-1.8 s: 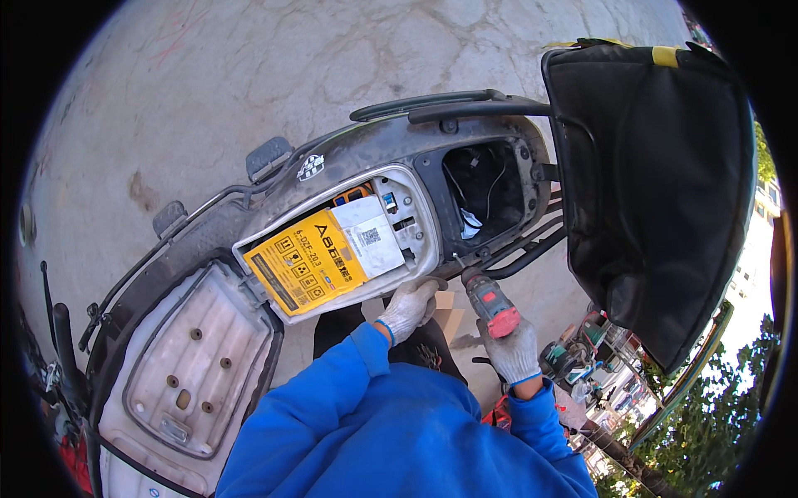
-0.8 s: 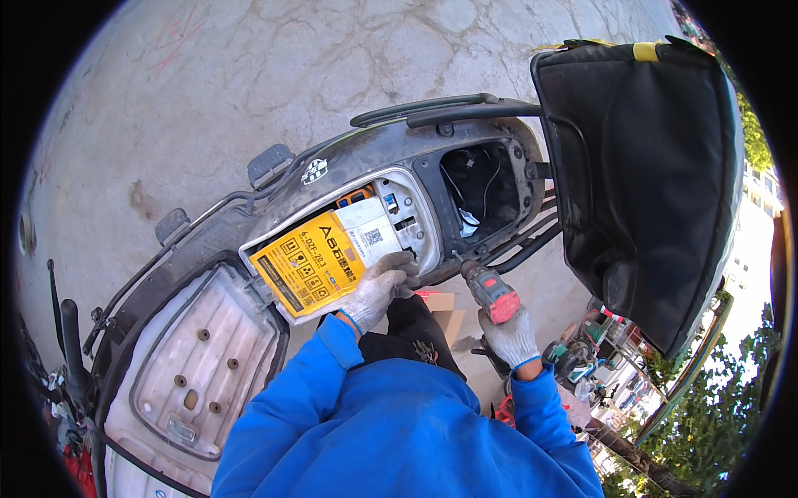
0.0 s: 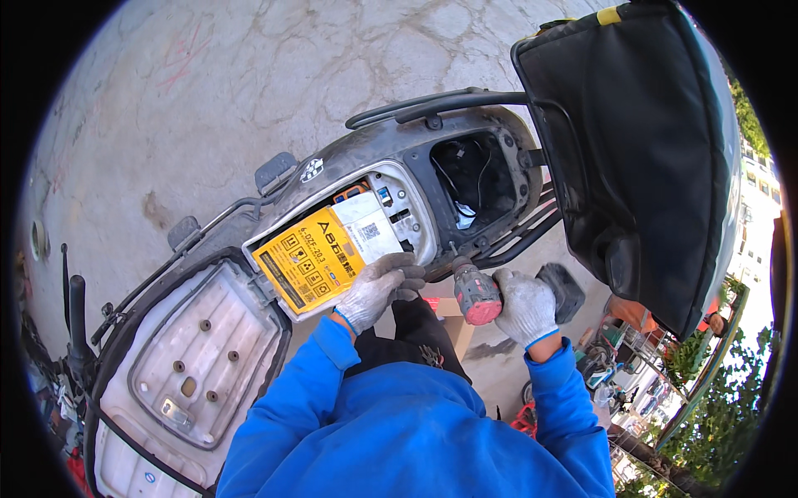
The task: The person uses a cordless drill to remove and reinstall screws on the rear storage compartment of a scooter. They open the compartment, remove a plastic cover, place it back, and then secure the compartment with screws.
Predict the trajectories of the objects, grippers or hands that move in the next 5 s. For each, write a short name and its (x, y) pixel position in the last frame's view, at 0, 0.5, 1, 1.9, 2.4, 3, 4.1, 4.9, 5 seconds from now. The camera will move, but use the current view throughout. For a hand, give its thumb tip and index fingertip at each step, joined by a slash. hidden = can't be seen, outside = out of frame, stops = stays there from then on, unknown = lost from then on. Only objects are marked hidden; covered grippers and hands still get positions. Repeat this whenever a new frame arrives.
grey and red cordless drill: (479, 294) (526, 322) (547, 368) (569, 375) (561, 357) (532, 331) (498, 297) (502, 326) (502, 328)
left hand: (400, 276)/(412, 259) (418, 275)/(428, 264) (495, 291)/(501, 288) (546, 308)/(532, 314) (530, 299)/(517, 301) (481, 233)/(488, 248) (440, 185)/(431, 229) (482, 234)/(480, 252) (484, 238)/(480, 254)
right hand: (495, 296)/(499, 283) (513, 339)/(515, 314) (527, 378)/(534, 360) (559, 385)/(566, 366) (539, 378)/(542, 363) (507, 360)/(517, 333) (496, 321)/(507, 288) (493, 345)/(503, 319) (494, 343)/(504, 319)

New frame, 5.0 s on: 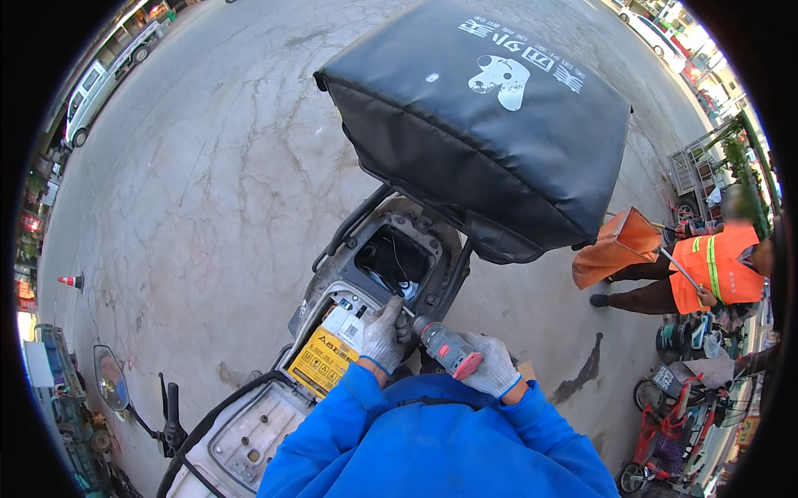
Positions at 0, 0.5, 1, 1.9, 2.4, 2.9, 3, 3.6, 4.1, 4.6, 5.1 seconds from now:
grey and red cordless drill: (449, 350) (471, 315) (473, 284) (477, 262) (478, 261) (475, 262) (475, 263) (472, 263) (472, 316) (461, 355) (468, 373)
left hand: (397, 296)/(401, 307) (437, 269)/(443, 279) (442, 266)/(449, 266) (426, 288)/(433, 295) (406, 298)/(417, 295) (410, 298)/(419, 296) (409, 298)/(418, 295) (386, 301)/(394, 295) (357, 294)/(365, 282) (331, 321)/(346, 306) (328, 338)/(350, 323)
right hand: (447, 364)/(449, 343) (468, 332)/(474, 316) (464, 298)/(471, 284) (473, 284)/(477, 277) (473, 283)/(479, 277) (473, 282)/(477, 276) (473, 284)/(478, 277) (476, 274)/(480, 268) (459, 337)/(454, 320) (446, 374)/(437, 350) (452, 392)/(445, 361)

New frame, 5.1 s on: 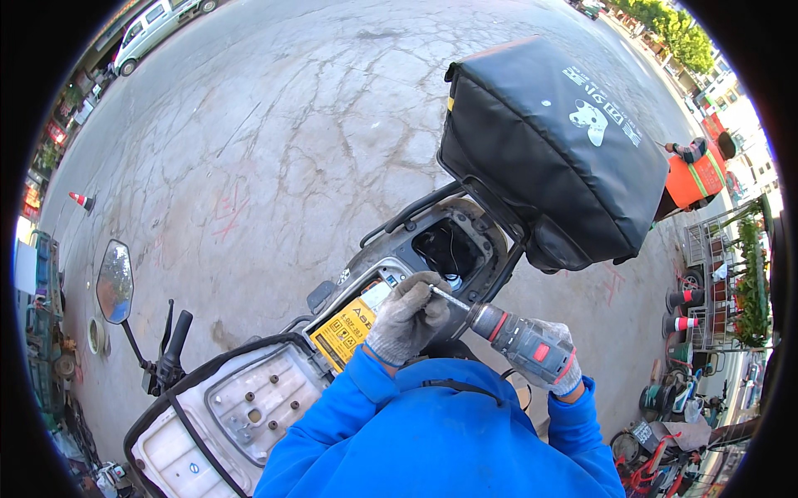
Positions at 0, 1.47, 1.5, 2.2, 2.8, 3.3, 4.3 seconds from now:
grey and red cordless drill: (527, 347) (460, 283) (459, 280) (439, 253) (431, 240) stops
left hand: (417, 287)/(437, 279) (417, 264)/(422, 268) (416, 264)/(421, 266) (415, 262)/(419, 260) (407, 270)/(417, 269) (390, 305)/(395, 299) (387, 318)/(393, 312)
right hand: (510, 364)/(508, 334) (460, 300)/(463, 290) (458, 297)/(462, 287) (441, 264)/(444, 259) (439, 250)/(442, 247) stops

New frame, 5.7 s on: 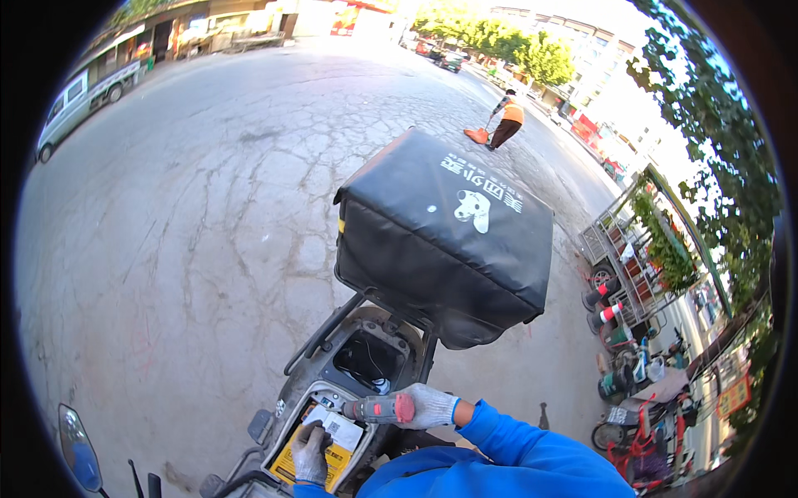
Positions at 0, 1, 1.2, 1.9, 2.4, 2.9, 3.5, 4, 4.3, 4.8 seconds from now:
grey and red cordless drill: (384, 408) (479, 398) (528, 383) (535, 390) (532, 395) (529, 398) (503, 407) (493, 403) (485, 402) (482, 400)
left hand: (318, 428)/(319, 423) (398, 387)/(399, 379) (440, 362)/(444, 356) (462, 364)/(467, 357) (458, 364)/(464, 360) (456, 368)/(460, 365) (430, 357)/(440, 363) (421, 352)/(436, 360) (415, 352)/(430, 358) (408, 349)/(424, 358)
right hand: (398, 423)/(393, 414) (486, 416)/(477, 397) (517, 406)/(514, 389) (524, 410)/(520, 390) (523, 412)/(516, 389) (522, 415)/(516, 395) (506, 417)/(504, 394) (497, 412)/(494, 391) (490, 413)/(487, 389) (487, 415)/(481, 390)

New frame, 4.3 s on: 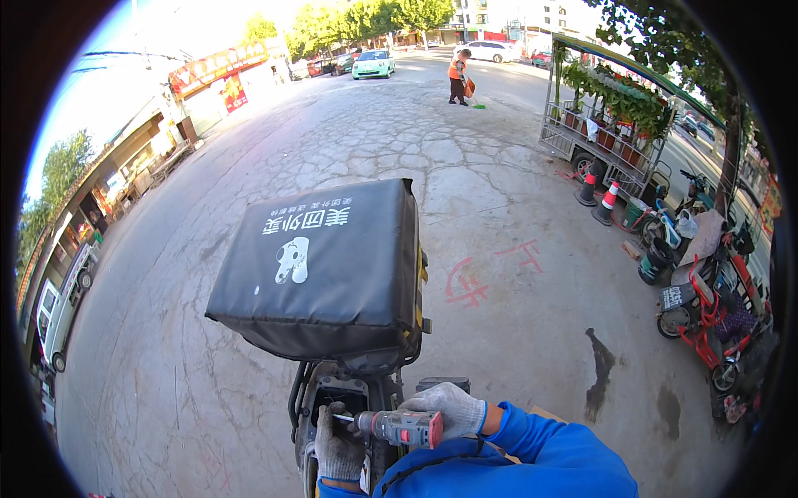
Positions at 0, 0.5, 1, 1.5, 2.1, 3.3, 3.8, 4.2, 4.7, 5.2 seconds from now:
grey and red cordless drill: (404, 428) (396, 429) (373, 442) (347, 475) (365, 440) (341, 370) (338, 364) (332, 363) (323, 364) (322, 364)
left hand: (318, 407)/(336, 405) (312, 407)/(330, 408) (296, 425)/(310, 423) (288, 461)/(296, 452) (322, 432)/(333, 423) (342, 379)/(343, 372) (350, 391)/(354, 382) (333, 428)/(333, 418) (335, 461)/(335, 452) (332, 471)/(333, 461)
right hand: (414, 437)/(401, 414) (408, 442)/(393, 419) (386, 455)/(368, 433) (365, 484)/(347, 463) (374, 455)/(368, 442) (345, 386)/(349, 381) (345, 382)/(350, 379) (342, 378)/(346, 375) stops

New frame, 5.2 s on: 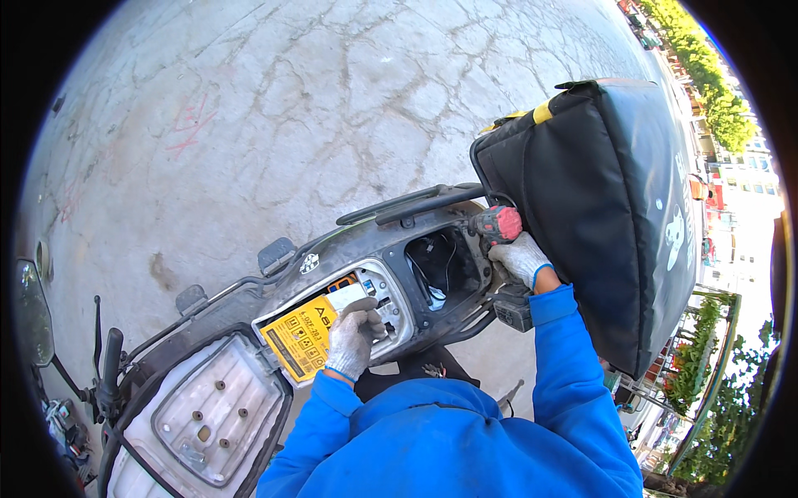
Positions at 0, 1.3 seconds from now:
grey and red cordless drill: (496, 224) (487, 385)
left hand: (363, 315)/(374, 303) (417, 310)/(411, 292)
right hand: (495, 254)/(495, 259) (472, 395)/(469, 393)

